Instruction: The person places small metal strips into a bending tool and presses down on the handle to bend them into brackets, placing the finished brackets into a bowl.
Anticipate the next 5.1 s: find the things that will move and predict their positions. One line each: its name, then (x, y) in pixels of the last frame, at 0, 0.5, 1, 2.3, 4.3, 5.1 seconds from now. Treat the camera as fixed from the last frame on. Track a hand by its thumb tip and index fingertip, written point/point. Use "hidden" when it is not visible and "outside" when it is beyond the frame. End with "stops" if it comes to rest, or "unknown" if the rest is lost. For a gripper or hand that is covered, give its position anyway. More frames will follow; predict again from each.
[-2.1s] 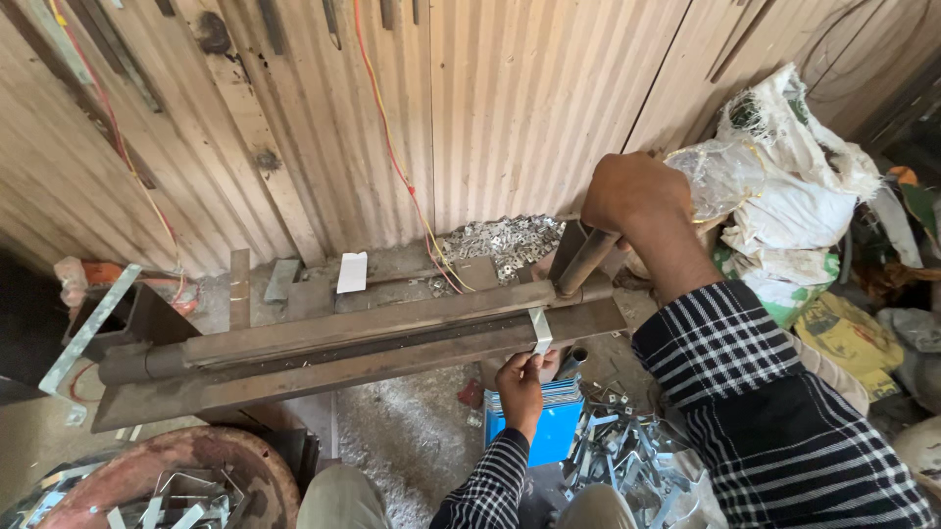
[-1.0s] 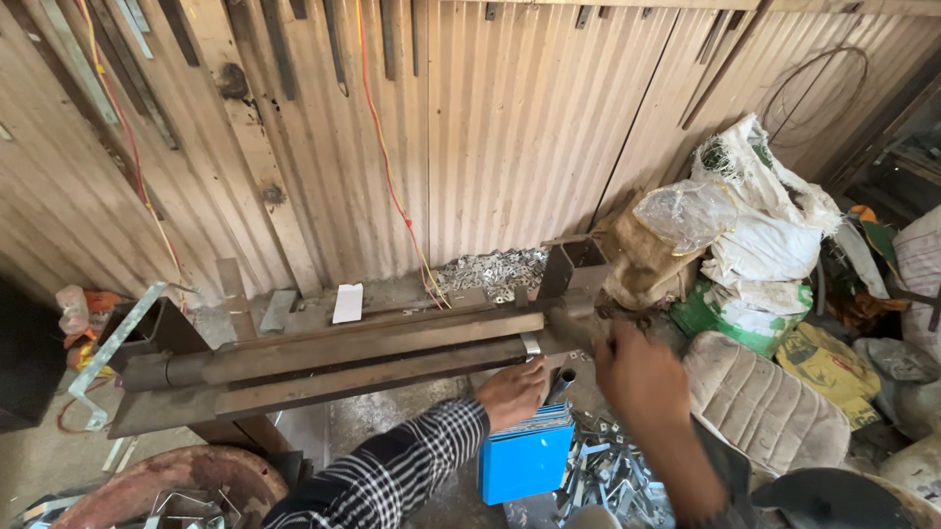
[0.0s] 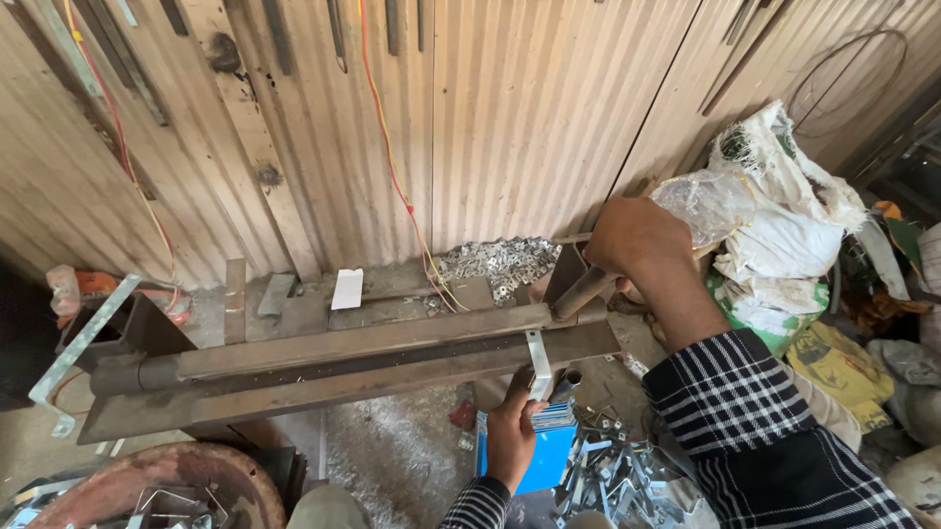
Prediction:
steel bending lever handle: (585, 289) (585, 291) (594, 312) (591, 299) hidden (577, 283)
small galvanized metal strip: (541, 369) (534, 363) (535, 361) (582, 480) hidden hidden
small galvanized metal strip: hidden hidden hidden hidden (294, 422) (532, 360)
left hand: (528, 404)/(534, 376) (527, 386)/(532, 386) (531, 384)/(537, 387) (573, 492)/(586, 493) (312, 465)/(308, 442) (529, 383)/(537, 383)
right hand: (609, 251)/(613, 256) (608, 253)/(611, 259) (606, 300)/(631, 295) (600, 263)/(623, 251) unknown

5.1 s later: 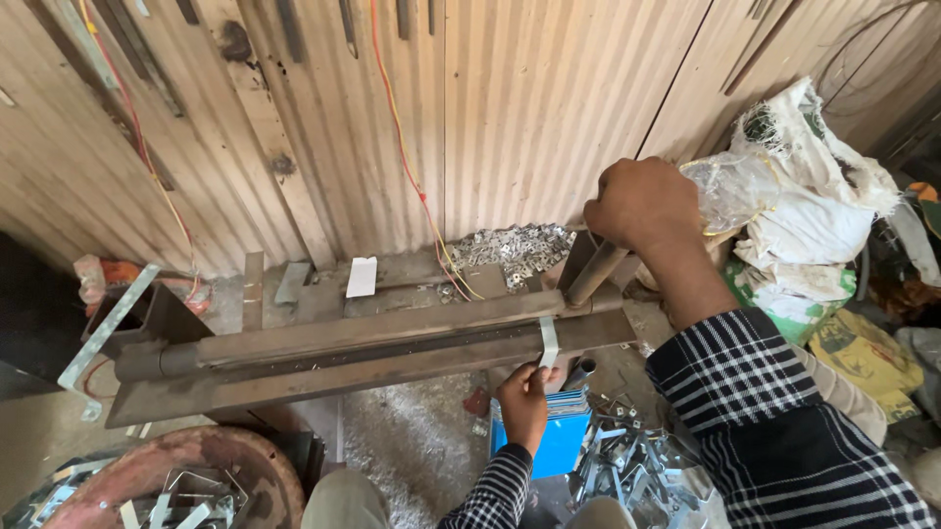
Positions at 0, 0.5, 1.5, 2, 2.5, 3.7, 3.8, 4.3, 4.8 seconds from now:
steel bending lever handle: (597, 270) (597, 273) (603, 294) (593, 361) (594, 284) (598, 270) (598, 275) (599, 357) (601, 301)
small galvanized metal strip: (550, 347) (548, 345) (549, 347) (545, 356) (561, 366) (555, 348) (553, 346) (547, 368) (553, 375)
left hand: (547, 370)/(555, 370) (542, 367)/(551, 359) (546, 368)/(554, 365) (563, 420)/(571, 407) (568, 387)/(565, 387) (543, 373)/(553, 367) (542, 373)/(551, 368) (542, 392)/(540, 392) (547, 411)/(549, 409)
right hand: (598, 213)/(607, 203) (600, 219)/(609, 207) (614, 260)/(638, 249) (614, 401)/(620, 385) (611, 265)/(629, 265) (616, 224)/(626, 229) (615, 231)/(629, 227) (620, 388)/(634, 398) (615, 296)/(635, 294)

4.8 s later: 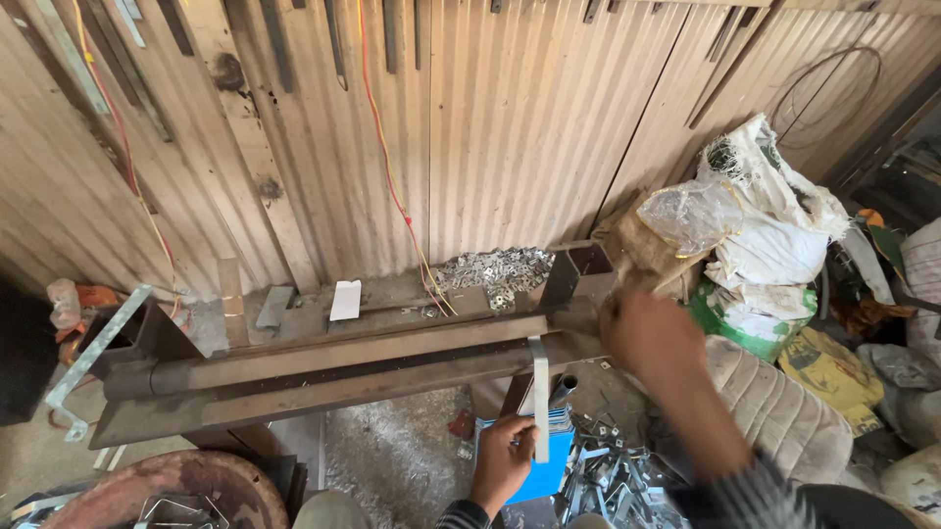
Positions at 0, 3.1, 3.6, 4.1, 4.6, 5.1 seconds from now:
steel bending lever handle: (587, 320) hidden (586, 297) (562, 286) (576, 288) (572, 288)
small galvanized metal strip: hidden hidden (186, 524) (444, 434) (539, 371) (534, 367)
left hand: (536, 432)/(538, 429) outside outside (434, 490)/(435, 487) (527, 406)/(525, 399) (526, 395)/(524, 393)

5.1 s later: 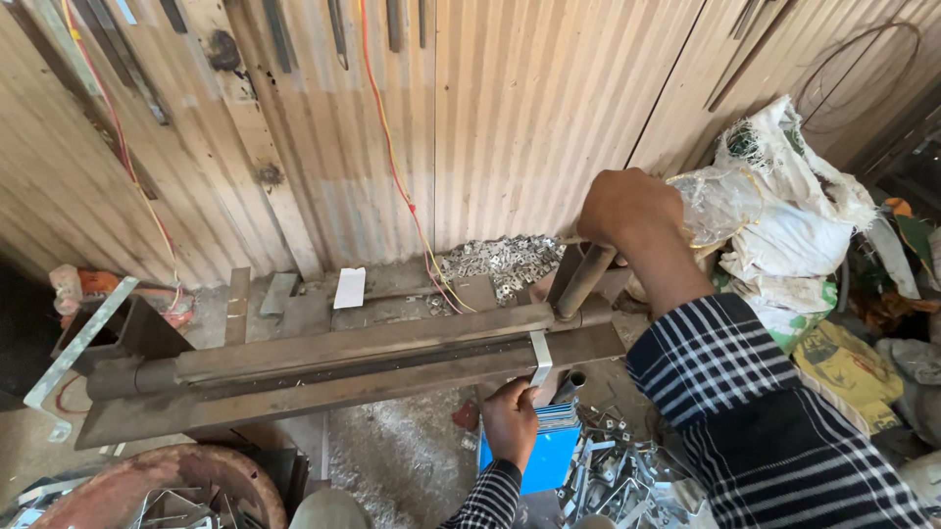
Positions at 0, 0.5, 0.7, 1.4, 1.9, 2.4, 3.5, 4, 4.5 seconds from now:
steel bending lever handle: (585, 281) (583, 272) (579, 270) (603, 363) (597, 370) (590, 284) (593, 283) (593, 288) (593, 366)
small galvanized metal strip: (543, 360) (542, 360) (541, 358) (547, 378) (541, 366) (644, 413) (546, 367) (540, 358) (540, 373)
left hand: (534, 388)/(532, 386) (536, 390)/(535, 378) (537, 388)/(535, 377) (543, 406)/(537, 391) (552, 421)/(549, 416) (600, 416)/(618, 406) (531, 400)/(537, 374) (527, 383)/(535, 383) (538, 395)/(533, 392)
right hand: (600, 224)/(609, 222) (596, 213)/(603, 224) (596, 211)/(601, 220) (614, 386)/(639, 392) (605, 391)/(624, 388) (586, 258)/(612, 261) (589, 253)/(615, 253) (591, 258)/(615, 251) (604, 401)/(622, 411)

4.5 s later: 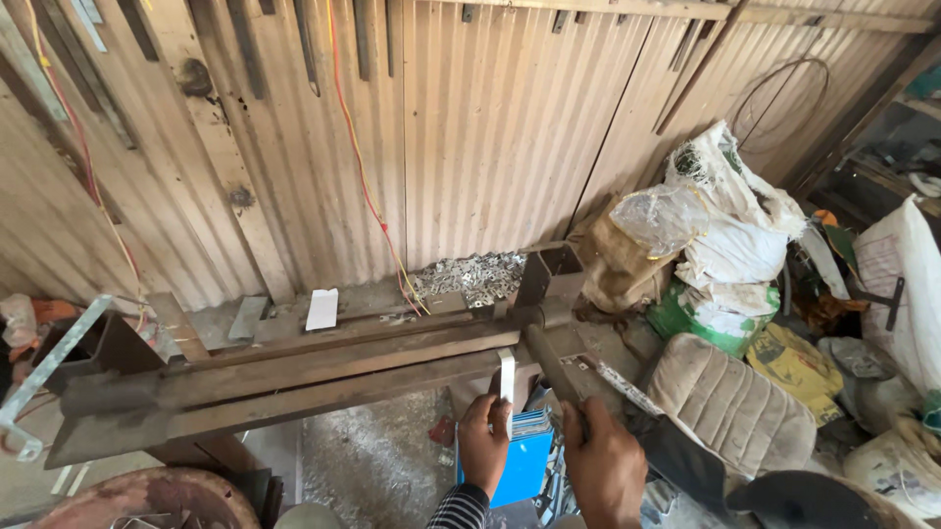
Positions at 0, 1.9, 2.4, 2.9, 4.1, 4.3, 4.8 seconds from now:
steel bending lever handle: (554, 370) (545, 288) (560, 286) (576, 284) (533, 289) (536, 294) (558, 359)
small galvanized metal strip: hidden hidden hidden (197, 492) (501, 370) (499, 370) (505, 376)
left hand: (506, 405)/(501, 403) outside outside outside (494, 395)/(503, 395) (490, 394)/(501, 395) (505, 421)/(503, 409)
right hand: (566, 403)/(583, 412) (534, 260)/(562, 237) unknown

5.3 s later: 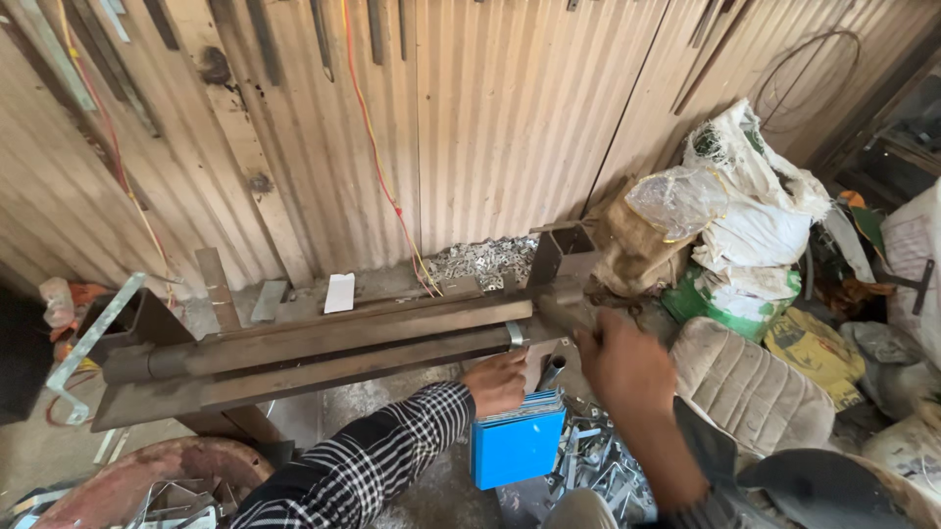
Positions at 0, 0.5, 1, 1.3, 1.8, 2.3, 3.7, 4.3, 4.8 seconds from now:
steel bending lever handle: (568, 322) (566, 279) (550, 281) (553, 280) (558, 280) (568, 345) (560, 281) (562, 264) hidden
small galvanized metal strip: (518, 341) (579, 372) (527, 359) (521, 352) (518, 344) (521, 360) (590, 447) hidden hidden
left hand: (502, 391)/(499, 392) (590, 395)/(592, 390) (521, 391)/(532, 391) (517, 378)/(526, 377) (518, 366)/(525, 369) (521, 386)/(518, 384) (599, 456)/(584, 443) (280, 515)/(278, 502) outside
right hand: (579, 332)/(600, 334) (566, 254)/(582, 229) (552, 258)/(573, 233) (559, 256)/(579, 232) (557, 273)/(590, 238) (581, 378)/(603, 396) (566, 252)/(588, 234) (555, 229)/(586, 204) unknown

